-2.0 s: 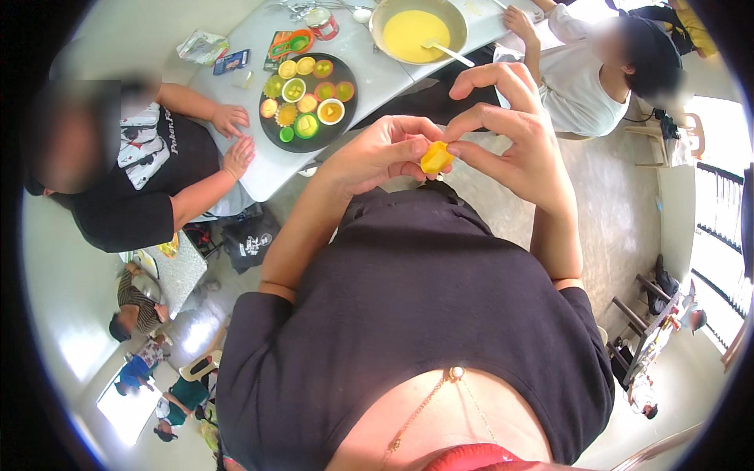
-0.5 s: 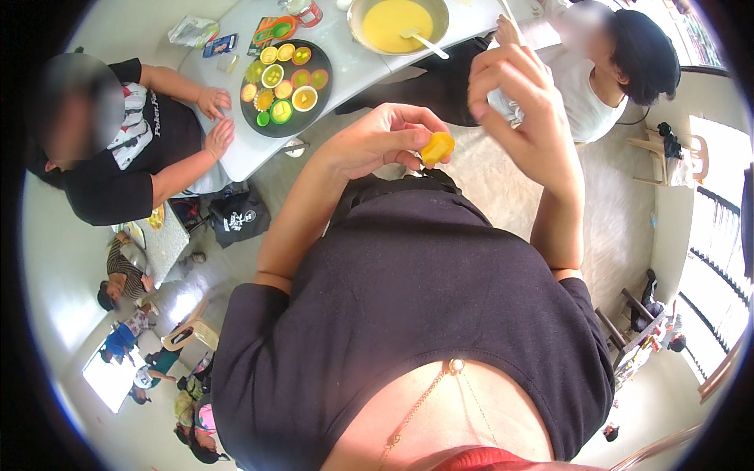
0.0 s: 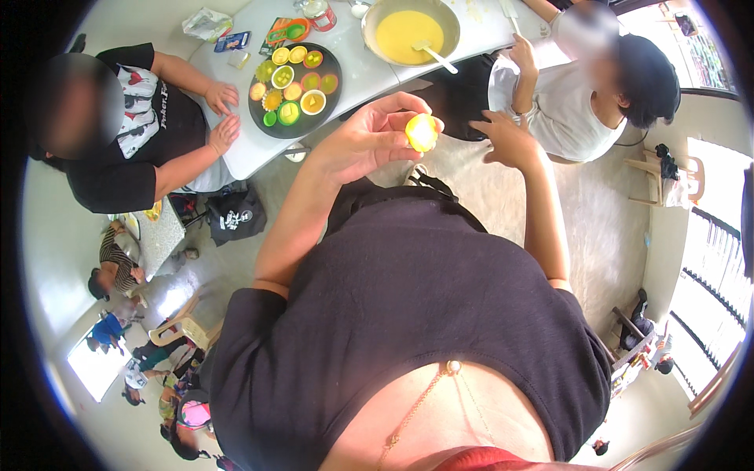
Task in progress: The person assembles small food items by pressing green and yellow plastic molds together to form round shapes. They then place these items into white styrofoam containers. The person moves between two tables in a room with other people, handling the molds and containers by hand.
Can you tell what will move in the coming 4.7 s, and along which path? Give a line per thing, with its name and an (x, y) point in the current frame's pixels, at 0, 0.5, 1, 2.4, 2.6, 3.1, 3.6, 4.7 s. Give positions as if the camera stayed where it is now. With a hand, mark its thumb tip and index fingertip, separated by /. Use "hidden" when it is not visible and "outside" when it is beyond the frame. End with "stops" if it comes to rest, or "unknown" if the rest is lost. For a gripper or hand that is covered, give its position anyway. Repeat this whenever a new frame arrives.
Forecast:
small yellow cake in a mold: (421, 133) (450, 131) (404, 132) (233, 94) (234, 91) (195, 118) (251, 136) (374, 358)
left hand: (407, 138)/(426, 112) (436, 134)/(450, 102) (380, 130)/(416, 99) (219, 103)/(253, 71) (217, 101)/(247, 71) (183, 130)/(197, 102) (244, 149)/(239, 128) (389, 381)/(348, 357)
right hand: (481, 149)/(469, 112) (449, 154)/(444, 101) (396, 155)/(391, 112) (226, 113)/(220, 82) (231, 111)/(224, 87) (205, 134)/(191, 116) (272, 141)/(238, 142) (390, 349)/(363, 363)

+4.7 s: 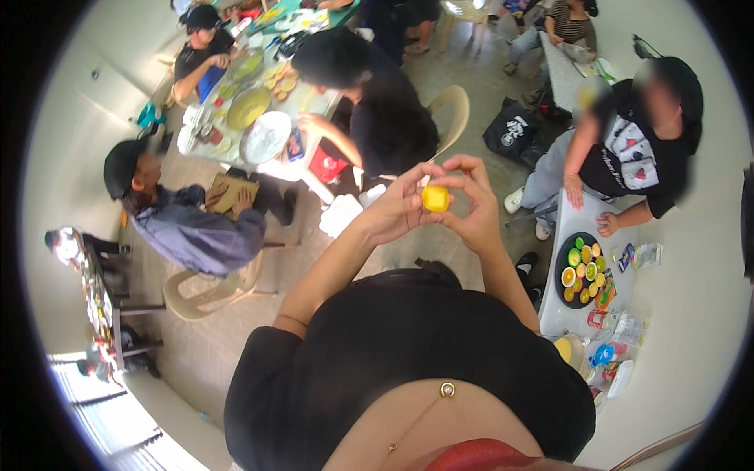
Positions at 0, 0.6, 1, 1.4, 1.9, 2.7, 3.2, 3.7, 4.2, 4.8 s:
small yellow cake in a mold: (436, 199) (425, 143) (445, 136) (348, 201) (228, 324) (154, 391) (144, 374) (138, 363) (128, 357) (105, 345)
left hand: (420, 199)/(443, 174) (418, 147)/(415, 128) (447, 146)/(422, 128) (362, 205)/(313, 205) (239, 326)/(206, 333) (159, 393)/(149, 402) (166, 401)/(159, 386) (145, 377)/(140, 361) (135, 371)/(130, 356) (131, 371)/(128, 363)
right hand: (431, 217)/(436, 185) (428, 166)/(414, 136) (464, 130)/(424, 115) (339, 185)/(328, 204) (218, 311)/(221, 325) (146, 384)/(155, 398) (140, 369)/(144, 374) (134, 359)/(137, 362) (124, 354)/(126, 354) (103, 342)/(105, 343)

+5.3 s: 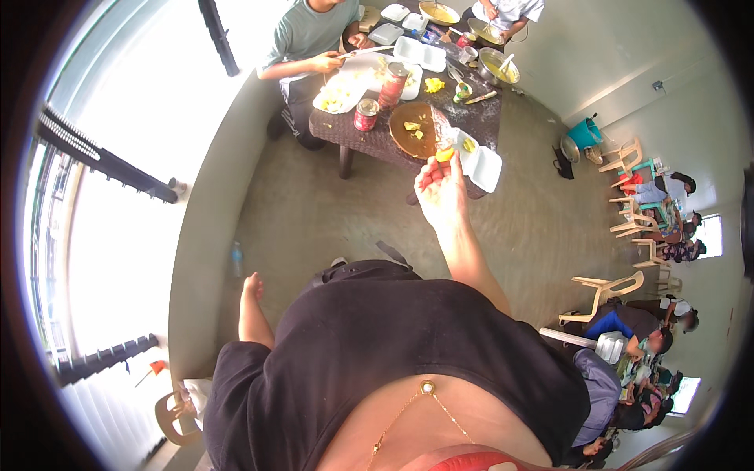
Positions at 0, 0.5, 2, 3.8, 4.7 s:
small yellow cake in a mold: (444, 153) (454, 150) outside (384, 367) (528, 418)
left hand: (254, 271)/(256, 276) (365, 185)/(370, 186) (365, 453)/(381, 454) (368, 364)/(395, 369) (514, 418)/(537, 419)
right hand: (457, 151)/(441, 153) (465, 158)/(461, 150) outside (390, 385)/(392, 363) (528, 431)/(536, 408)

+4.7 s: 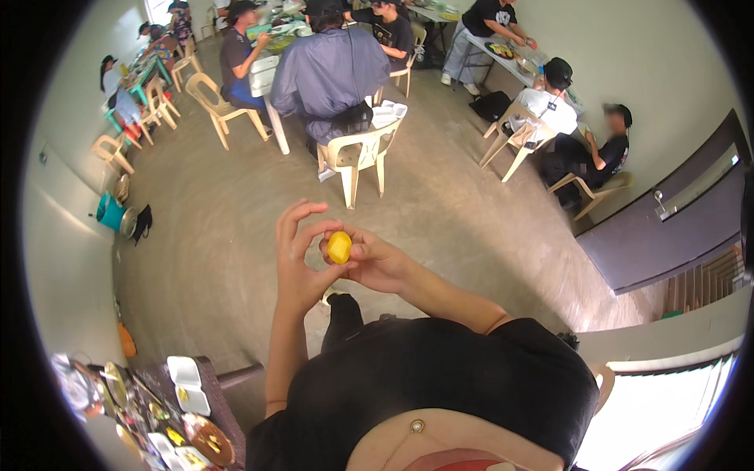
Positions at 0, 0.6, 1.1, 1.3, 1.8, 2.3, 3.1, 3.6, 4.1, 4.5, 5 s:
small yellow cake in a mold: (339, 247) (257, 133) (138, 175) (117, 207) (88, 295) (81, 352) (79, 381) (95, 416) (132, 452) outside (156, 467)
left hand: (352, 258)/(336, 225) (260, 146)/(250, 114) (147, 182)/(118, 180) (121, 204)/(105, 206) (89, 290)/(83, 300) (82, 346)/(76, 356) (80, 377)/(78, 386) unknown
right hand: (355, 244)/(323, 232) (262, 115)/(248, 123) (138, 162)/(130, 170) (115, 196)/(109, 210) (80, 285)/(85, 308) (74, 346)/(84, 364) (75, 379)/(82, 391) (91, 413)/(99, 423) (127, 447)/(134, 454) (153, 469)/outside (152, 464)/(157, 468)

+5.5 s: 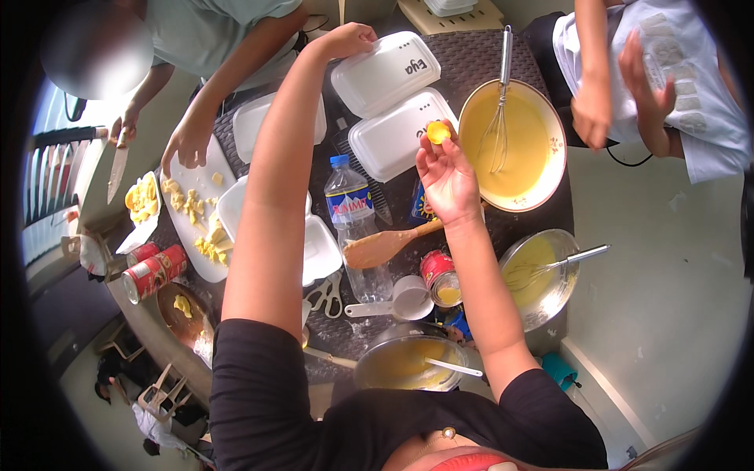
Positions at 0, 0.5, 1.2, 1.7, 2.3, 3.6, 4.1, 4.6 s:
small yellow cake in a mold: (438, 132) (489, 143) (479, 178) (516, 198) (398, 322) (381, 344) (328, 453) outside
white styrofoam container labeled Eya: (386, 74) (407, 72) (409, 70) (379, 81) (389, 322) (383, 409) outside outside
left hand: (373, 47)/(377, 43) (400, 85)/(392, 64) (364, 86)/(351, 63) (325, 94)/(311, 63) (312, 284)/(305, 230) (300, 350)/(290, 290) (271, 451)/(236, 425) outside/(269, 467)
right hand: (448, 141)/(446, 123) (499, 154)/(496, 131) (490, 189)/(486, 166) (525, 214)/(523, 178) (419, 337)/(383, 306) (403, 347)/(386, 344) (348, 453)/(327, 457) outside

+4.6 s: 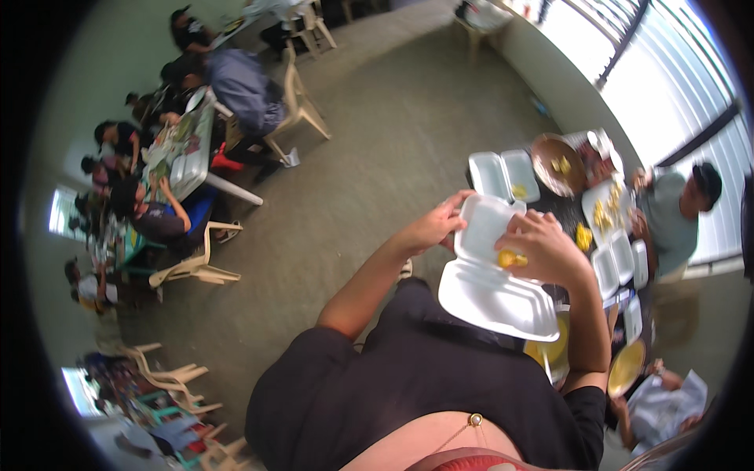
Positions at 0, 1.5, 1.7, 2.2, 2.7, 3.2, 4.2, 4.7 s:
white styrofoam container labeled Eya: (495, 271) (312, 29) (311, 16) (292, 16) (257, 27) (232, 29) (216, 38) (212, 37)
left hand: (464, 222)/(476, 194) (292, 42)/(291, 41) (292, 21)/(294, 23) (277, 21)/(278, 26) (246, 37)/(247, 40) (221, 36)/(222, 38) (207, 45)/(211, 45) (204, 42)/(209, 43)
right hand: (513, 266)/(505, 251) (332, 17)/(332, 11) (326, 5)/(328, 4) (301, 6)/(301, 8) (263, 14)/(261, 19) (240, 21)/(238, 21) (221, 31)/(223, 30) (220, 30)/(219, 28)

